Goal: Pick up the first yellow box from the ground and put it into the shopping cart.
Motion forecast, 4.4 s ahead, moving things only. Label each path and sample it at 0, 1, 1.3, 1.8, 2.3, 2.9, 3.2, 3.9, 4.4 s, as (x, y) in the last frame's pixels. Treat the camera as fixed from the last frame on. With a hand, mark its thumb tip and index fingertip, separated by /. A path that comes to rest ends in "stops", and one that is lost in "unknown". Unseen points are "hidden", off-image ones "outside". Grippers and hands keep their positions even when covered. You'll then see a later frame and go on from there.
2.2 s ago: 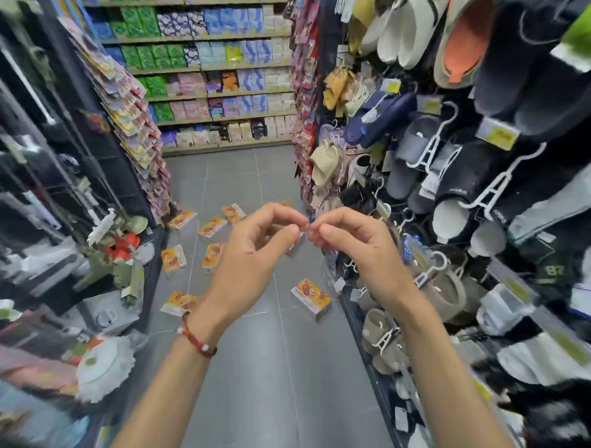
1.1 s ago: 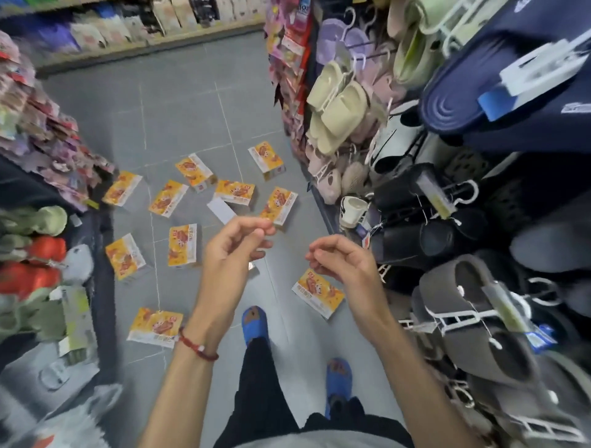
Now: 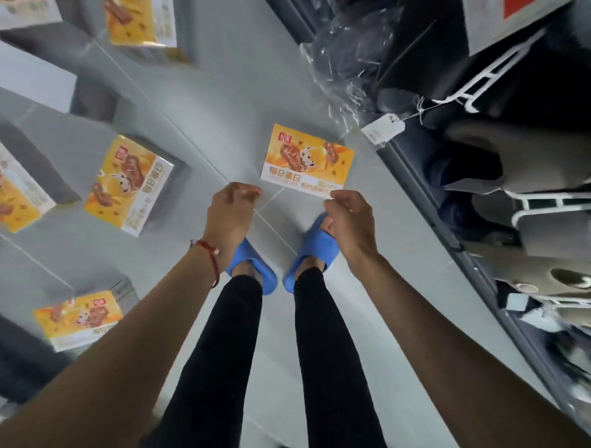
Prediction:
yellow and white snack box: (307, 162) (301, 176) (275, 191) (37, 195) hidden hidden hidden hidden outside
left hand: (252, 195)/(263, 194) (280, 159)/(267, 161) (229, 160)/(219, 178) unknown
right hand: (327, 201)/(329, 193) (318, 170)/(333, 181) (304, 170)/(326, 184) (26, 23)/(198, 96) unknown

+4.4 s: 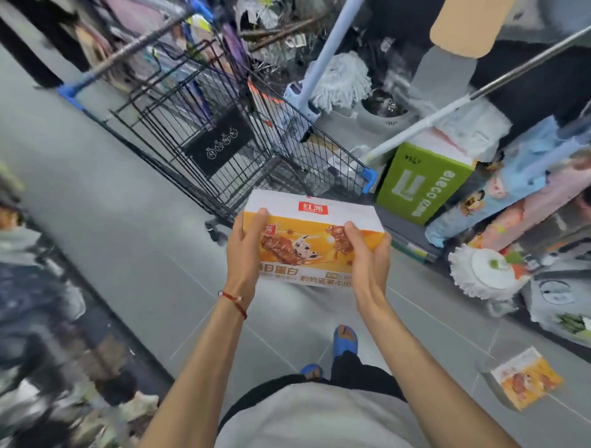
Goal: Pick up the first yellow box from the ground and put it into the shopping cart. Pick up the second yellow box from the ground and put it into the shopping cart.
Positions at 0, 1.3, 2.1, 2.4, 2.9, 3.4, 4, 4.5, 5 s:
yellow and white snack box: (311, 239) (206, 130) (233, 178) (231, 198) (228, 201) (226, 199) (218, 189) (218, 189) hidden
left hand: (266, 209)/(262, 210) (181, 110)/(183, 113) (226, 175)/(222, 166) (224, 190)/(223, 182) (221, 189)/(220, 185) (214, 189)/(215, 185) (231, 175)/(237, 176) (268, 239)/(276, 240) (379, 327)/(386, 333)
right hand: (349, 224)/(364, 224) (227, 139)/(252, 149) (234, 178)/(264, 186) (234, 205)/(258, 205) (234, 209)/(254, 207) (237, 202)/(254, 203) (244, 197)/(251, 192) (263, 282)/(276, 282) (365, 394)/(379, 396)

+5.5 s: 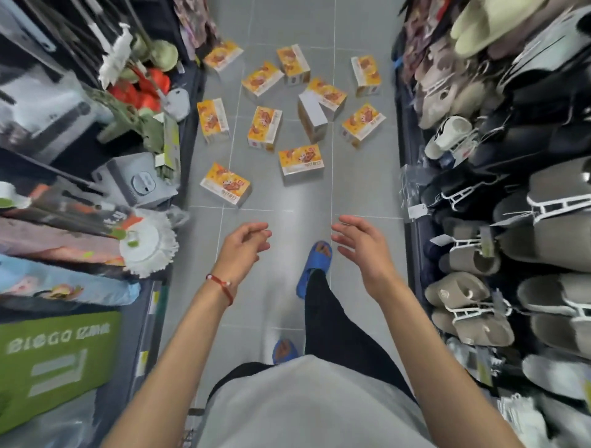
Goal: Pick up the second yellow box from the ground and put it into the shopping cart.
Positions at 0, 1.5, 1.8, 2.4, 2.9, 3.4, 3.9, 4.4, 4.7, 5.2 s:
yellow and white snack box: (301, 161) (301, 161) (301, 161) (302, 163) (305, 146) (284, 104) (274, 61) (281, 36) (291, 48) (296, 127)
left hand: (266, 232)/(270, 226) (284, 110)/(285, 112) (286, 140)/(287, 142) (286, 145)/(289, 154) (290, 124)/(285, 136) (260, 86)/(254, 94) (241, 51)/(240, 55) (253, 20)/(242, 34) (275, 40)/(257, 55) (302, 134)/(277, 162)
right hand: (340, 230)/(337, 221) (320, 106)/(318, 108) (319, 132)/(319, 132) (311, 139)/(311, 154) (316, 121)/(318, 139) (301, 76)/(303, 84) (290, 27)/(290, 37) (296, 8)/(294, 4) (299, 15)/(290, 10) (285, 86)/(262, 82)

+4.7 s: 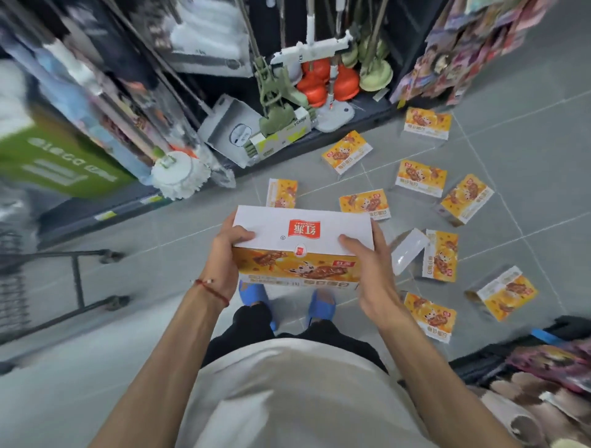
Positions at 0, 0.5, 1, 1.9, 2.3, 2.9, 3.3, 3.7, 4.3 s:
yellow and white snack box: (302, 246) (155, 322) outside outside outside outside outside outside outside
left hand: (253, 239)/(258, 217) (95, 349)/(99, 319) outside outside outside outside outside outside outside
right hand: (338, 238)/(359, 216) (181, 288)/(189, 254) outside outside outside outside outside outside outside

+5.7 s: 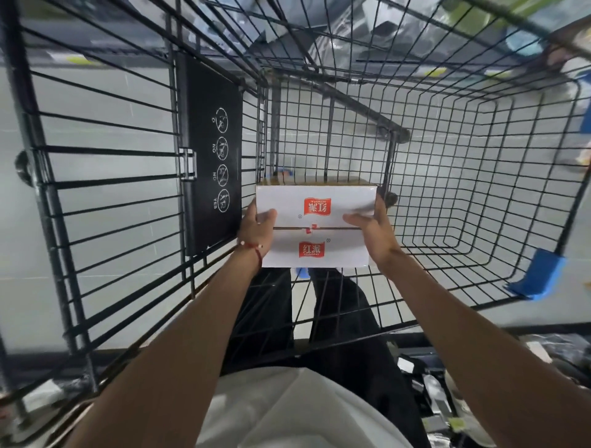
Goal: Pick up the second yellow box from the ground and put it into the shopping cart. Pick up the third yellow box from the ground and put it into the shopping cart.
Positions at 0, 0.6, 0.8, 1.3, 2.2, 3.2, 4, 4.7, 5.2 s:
yellow and white snack box: (316, 206) (300, 183) stops
left hand: (275, 209)/(266, 201) (299, 230)/(276, 208) (355, 264)/(345, 236) outside outside outside outside outside outside
right hand: (341, 217)/(355, 193) (382, 244)/(385, 240) (442, 284)/(438, 268) outside outside outside outside outside/(582, 172) outside

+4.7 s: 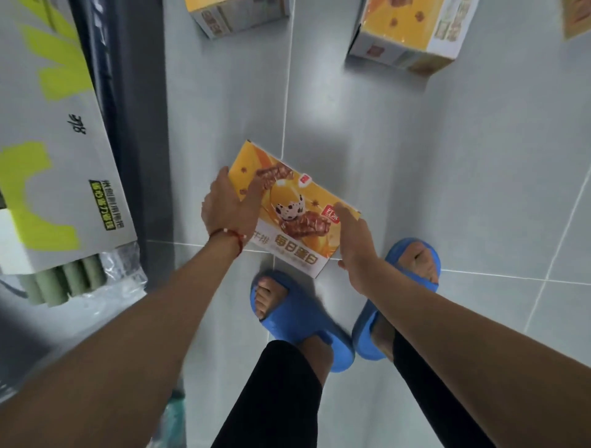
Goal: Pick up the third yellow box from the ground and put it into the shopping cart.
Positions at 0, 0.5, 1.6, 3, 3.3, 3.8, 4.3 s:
yellow and white snack box: (289, 210) (307, 247) hidden hidden hidden hidden hidden
left hand: (259, 169)/(240, 175) (222, 209)/(231, 234) unknown
right hand: (333, 200)/(342, 218) (359, 208)/(380, 223) unknown

